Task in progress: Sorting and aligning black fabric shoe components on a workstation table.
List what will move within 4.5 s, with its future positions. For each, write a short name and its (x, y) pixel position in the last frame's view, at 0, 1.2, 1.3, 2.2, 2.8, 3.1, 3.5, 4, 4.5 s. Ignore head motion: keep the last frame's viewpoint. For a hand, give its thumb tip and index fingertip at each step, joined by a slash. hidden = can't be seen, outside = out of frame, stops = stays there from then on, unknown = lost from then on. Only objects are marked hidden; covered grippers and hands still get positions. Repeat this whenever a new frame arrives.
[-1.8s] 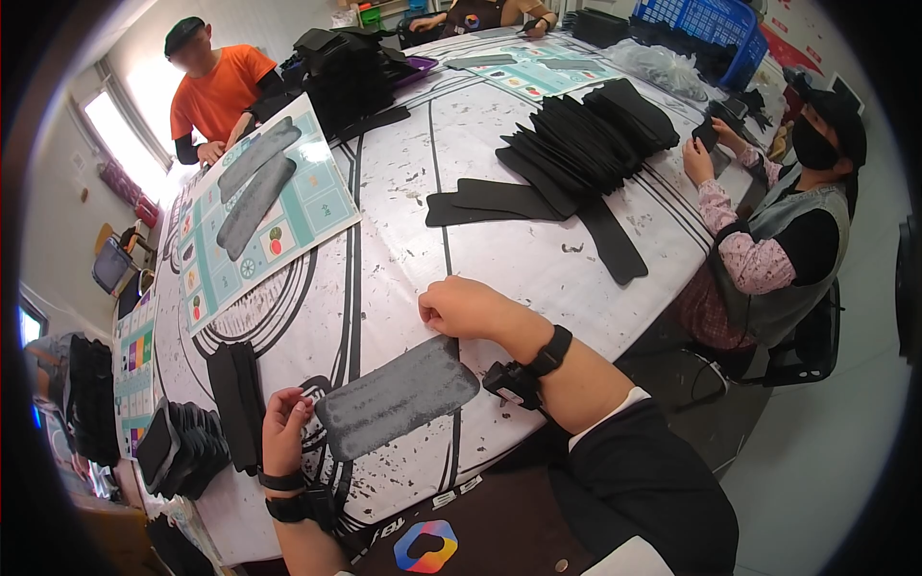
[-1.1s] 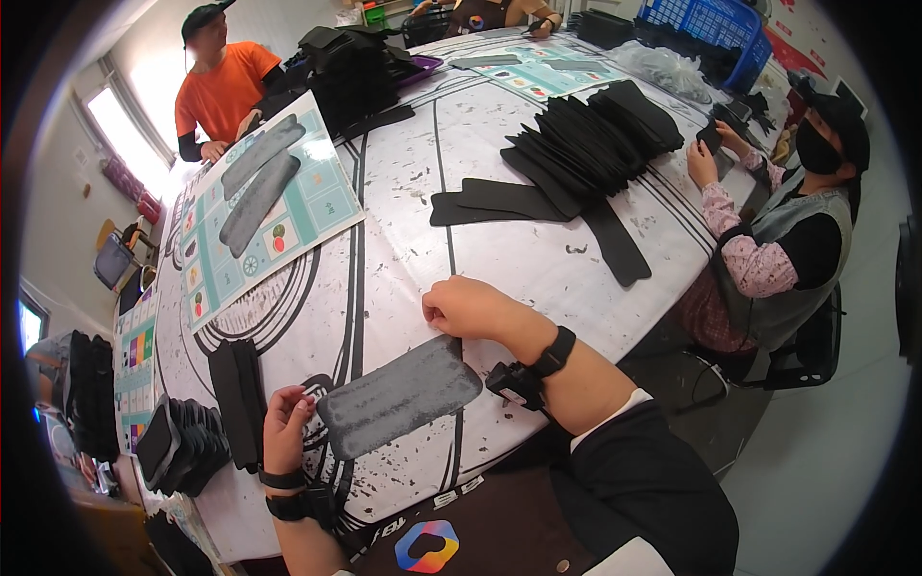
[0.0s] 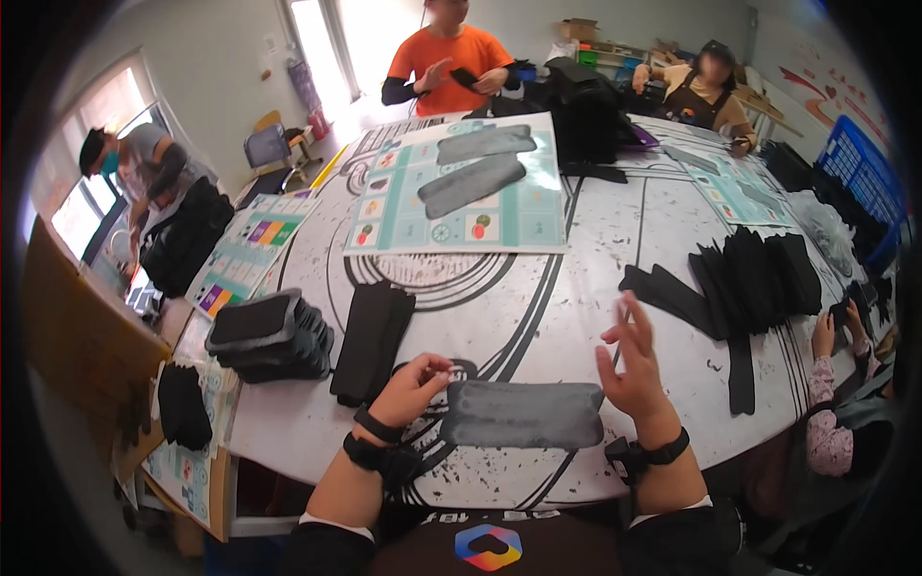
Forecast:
black fabric insert: (372, 338) (372, 338) (372, 338) (372, 338) (372, 338) (372, 338) (373, 337) (364, 328) (473, 368)
left hand: (445, 377)/(449, 367) (379, 397)/(374, 337) (372, 383)/(383, 333) (467, 415)/(473, 408) (380, 394)/(365, 368) (374, 394)/(359, 364) (354, 380)/(355, 365) (332, 370)/(332, 358) (387, 447)/(401, 427)
right hand: (606, 348)/(614, 306) (759, 564)/(715, 572) (804, 481)/(741, 555) (559, 430)/(547, 433) (572, 387)/(565, 386) (595, 369)/(596, 330) (692, 373)/(658, 346) (605, 353)/(599, 341) (633, 354)/(561, 379)

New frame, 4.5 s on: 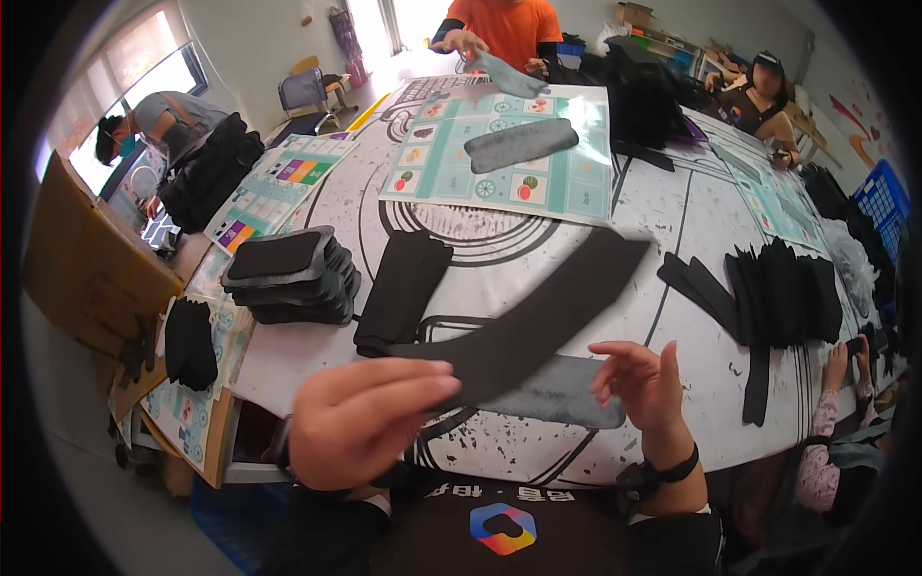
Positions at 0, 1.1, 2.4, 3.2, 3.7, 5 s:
black fabric insert: (530, 328) (546, 384) (548, 384) (549, 386) (552, 384) hidden
left hand: (422, 407)/(444, 385) (479, 394)/(476, 372) (486, 388)/(472, 357) (481, 384)/(464, 358) (481, 385)/(462, 357) unknown
right hand: (672, 340)/(596, 355) (617, 403)/(617, 410) stops

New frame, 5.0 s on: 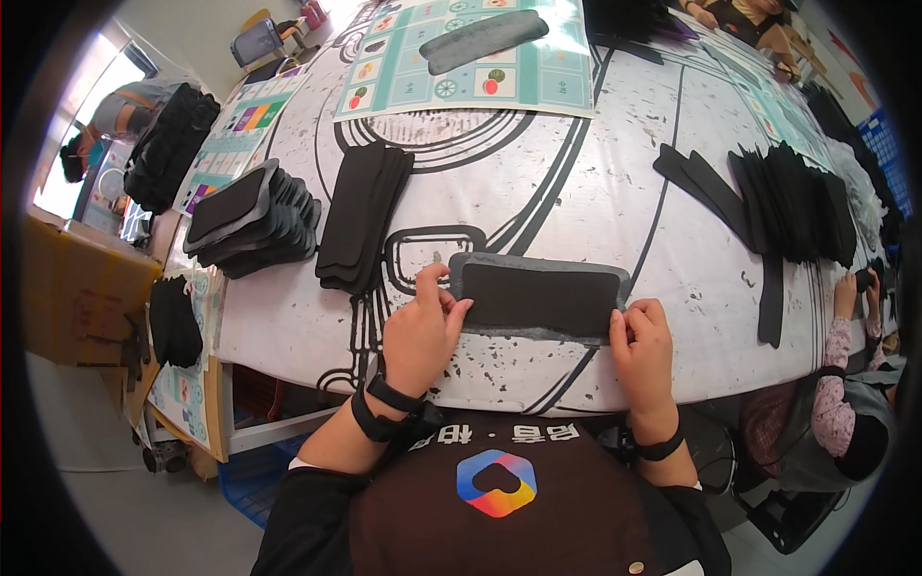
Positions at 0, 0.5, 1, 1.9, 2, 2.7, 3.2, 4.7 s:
grey-coated fabric panel with black reverse: hidden (539, 297) (539, 298) (538, 297) (538, 297) (535, 330) (530, 345) (527, 336)
black fabric insert: hidden (539, 297) (539, 298) (538, 297) (537, 297) (535, 330) (529, 346) hidden

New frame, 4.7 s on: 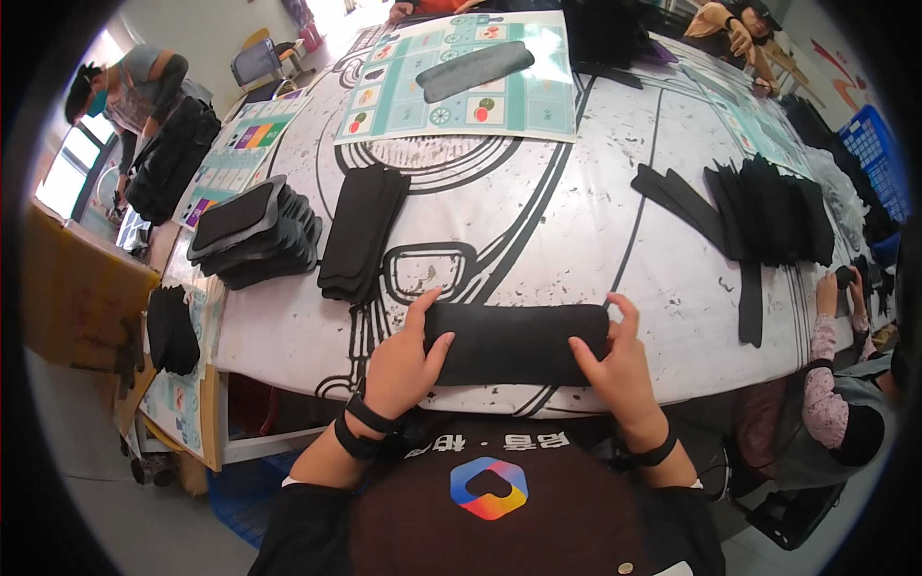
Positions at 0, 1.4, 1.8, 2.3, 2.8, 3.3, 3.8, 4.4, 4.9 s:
grey-coated fabric panel with black reverse: (516, 344) (514, 345) (510, 357) (247, 248) (206, 202) (223, 216) stops
black fabric insert: hidden hidden hidden (238, 241) (203, 197) (220, 211) stops
left hand: (446, 340)/(431, 292) (456, 353)/(438, 309) (456, 344)/(432, 330) (217, 296)/(215, 269) (176, 243)/(172, 228) (184, 258)/(192, 238) (179, 265)/(186, 228) (225, 217)/(221, 188) (215, 212)/(232, 160)
right hand: (580, 343)/(613, 298) (586, 351)/(607, 310) (572, 365)/(587, 321) (588, 359)/(593, 327) (589, 359)/(589, 338) stops

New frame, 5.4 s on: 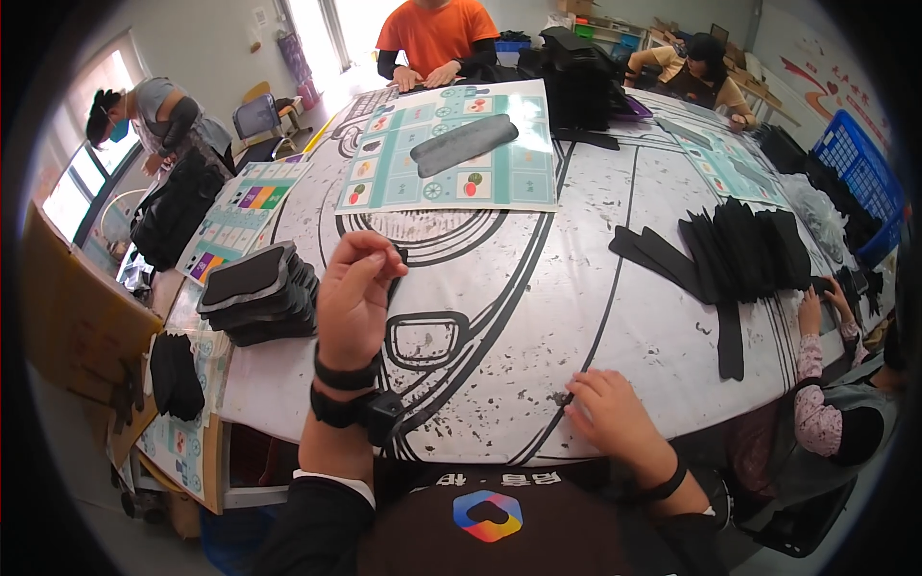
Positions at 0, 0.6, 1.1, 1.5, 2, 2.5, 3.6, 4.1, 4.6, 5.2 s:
left hand: (373, 256)/(380, 242) (431, 292)/(434, 287) (409, 244)/(407, 239) (429, 246)/(433, 233) (488, 431)/(476, 412) (454, 373)/(448, 377) (478, 230)/(459, 239) (601, 352)/(591, 293) (600, 342)/(569, 271) (458, 177)/(447, 188)
right hand: (574, 411)/(572, 389) (530, 296)/(530, 284) (618, 246)/(595, 236) outside/(503, 521) outside (536, 387)/(546, 295) (546, 208)/(539, 206) (562, 204)/(556, 205) (560, 206)/(554, 210) (440, 341)/(449, 303)

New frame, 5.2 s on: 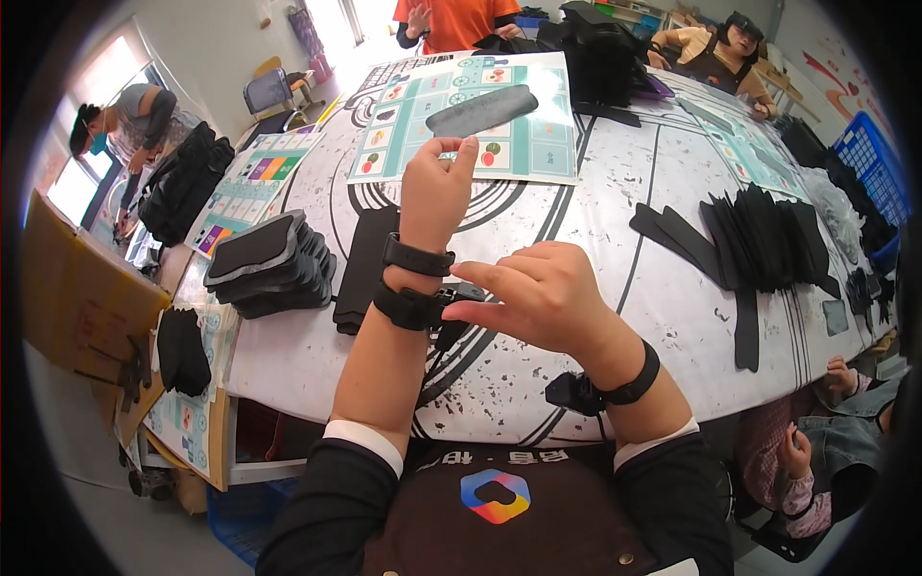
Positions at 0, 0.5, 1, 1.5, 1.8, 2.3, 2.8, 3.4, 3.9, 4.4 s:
left hand: (476, 142)/(464, 154) (545, 206)/(537, 209) (601, 271)/(587, 258) (615, 367)/(633, 329) (600, 350)/(617, 312) (596, 327)/(591, 277) (622, 342)/(622, 322) (612, 437)/(634, 406) outside outside
right hand: (455, 314)/(466, 273) (569, 169)/(606, 137) (560, 183)/(630, 127) (507, 195)/(545, 130) (554, 147)/(536, 148) (580, 166)/(588, 151) (573, 176)/(576, 170) (556, 189)/(555, 180) outside unknown

